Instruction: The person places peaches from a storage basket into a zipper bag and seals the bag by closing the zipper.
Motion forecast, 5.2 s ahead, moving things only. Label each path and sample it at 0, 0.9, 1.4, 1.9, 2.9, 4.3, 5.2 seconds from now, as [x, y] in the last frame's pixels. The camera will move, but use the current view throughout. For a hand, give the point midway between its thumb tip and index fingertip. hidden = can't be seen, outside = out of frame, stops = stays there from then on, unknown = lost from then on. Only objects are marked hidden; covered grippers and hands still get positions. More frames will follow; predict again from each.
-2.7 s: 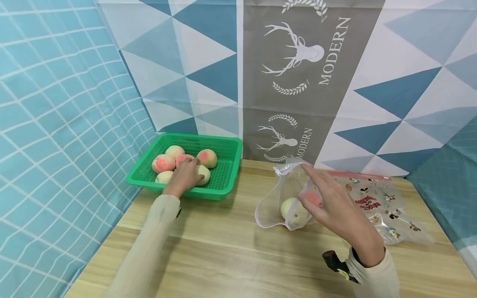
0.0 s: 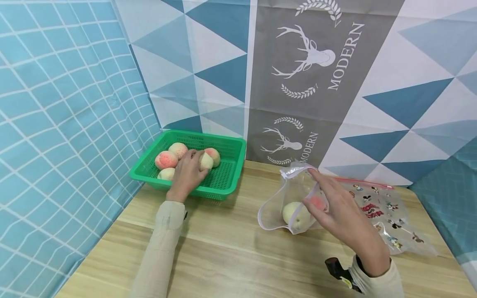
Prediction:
yellow-pink peach: [203, 162] [205, 157] [212, 156] [218, 159] [246, 178] [282, 210] [287, 220]
left hand: [200, 160] [202, 156] [210, 156] [217, 160] [246, 184] [282, 221] [275, 236]

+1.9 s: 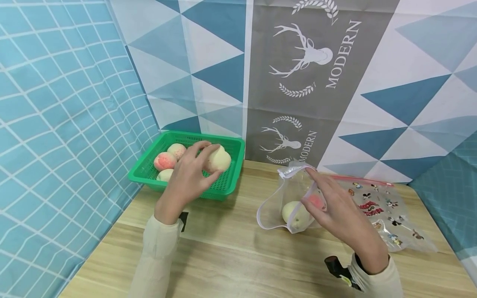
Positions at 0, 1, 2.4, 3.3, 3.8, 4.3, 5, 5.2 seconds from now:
clear zipper bag with lilac seal: [292, 201] [291, 201] [296, 202] [299, 203] [303, 199] [309, 193] [303, 197] [301, 197]
yellow-pink peach: [217, 160] [245, 178] [281, 210] [286, 220] [294, 215] [299, 204] [303, 218] [302, 221]
left hand: [216, 160] [245, 184] [281, 220] [275, 236] [270, 229] [280, 206] [275, 190] [274, 191]

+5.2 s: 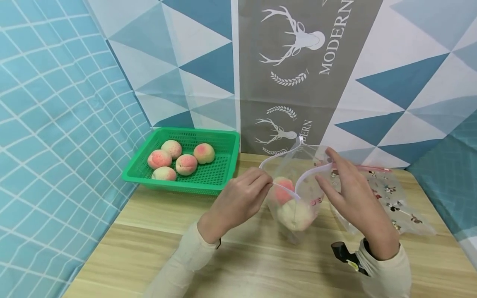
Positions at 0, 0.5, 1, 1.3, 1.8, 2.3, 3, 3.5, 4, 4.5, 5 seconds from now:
clear zipper bag with lilac seal: [296, 190] [292, 193] [286, 196] [283, 196] [280, 197] [279, 197] stops
yellow-pink peach: [297, 215] [288, 219] [281, 224] [272, 226] stops
left hand: [268, 186] [266, 194] [260, 187] [250, 177] [238, 166] [224, 157] [205, 154] [200, 155] [191, 156] [188, 161] [187, 164]
right hand: [319, 163] [313, 169] [307, 178] [305, 180] [303, 182] [302, 184] stops

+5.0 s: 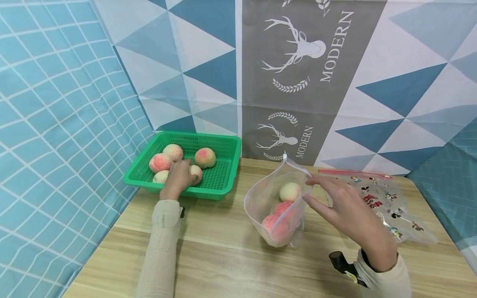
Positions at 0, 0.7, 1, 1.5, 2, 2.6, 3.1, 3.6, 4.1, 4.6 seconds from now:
yellow-pink peach: [192, 174] [194, 173] [194, 171] [194, 169] [193, 165] [194, 161] [195, 158] [196, 155] [199, 153] [205, 152]
left hand: [189, 168] [191, 168] [191, 166] [191, 164] [191, 162] [192, 158] [195, 155] [195, 153] [199, 152] [205, 152]

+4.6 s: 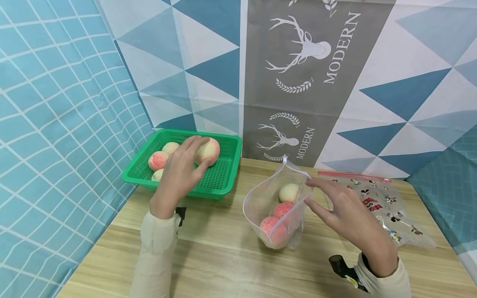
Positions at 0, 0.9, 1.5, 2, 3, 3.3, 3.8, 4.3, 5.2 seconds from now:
clear zipper bag with lilac seal: [277, 204] [276, 203] [279, 205] [284, 207] [288, 208] [287, 210] [281, 211] [277, 215] [280, 208]
yellow-pink peach: [207, 151] [230, 160] [257, 181] [275, 195] [273, 221] [270, 223] [263, 226] [263, 226] [285, 230]
left hand: [207, 151] [228, 163] [256, 188] [275, 205] [272, 225] [269, 221] [263, 187] [274, 179] [248, 161]
right hand: [304, 193] [304, 193] [304, 193] [304, 194] [307, 195] [307, 196] [303, 197] [303, 198] [292, 264]

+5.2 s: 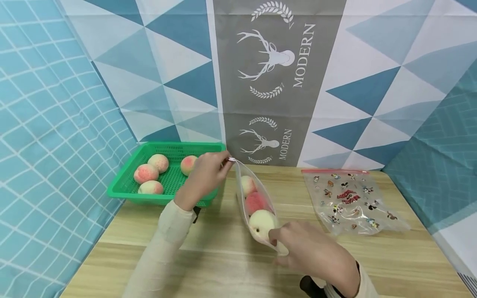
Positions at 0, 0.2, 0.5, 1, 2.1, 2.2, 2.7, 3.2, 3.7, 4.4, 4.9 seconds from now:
clear zipper bag with lilac seal: [257, 206] [251, 201] [250, 195] [262, 200] [257, 207] [263, 208] [273, 210] stops
yellow-pink peach: [262, 226] [261, 217] [264, 205] [284, 215] hidden hidden hidden hidden hidden hidden hidden
left hand: [226, 165] [216, 163] [207, 163] [209, 171] [217, 190] [218, 191] [223, 200] [224, 198] [224, 195] stops
right hand: [270, 258] [276, 241] [285, 217] [310, 180] [240, 194] [226, 192] [223, 194] [225, 193] [232, 189] [238, 187] [243, 185]

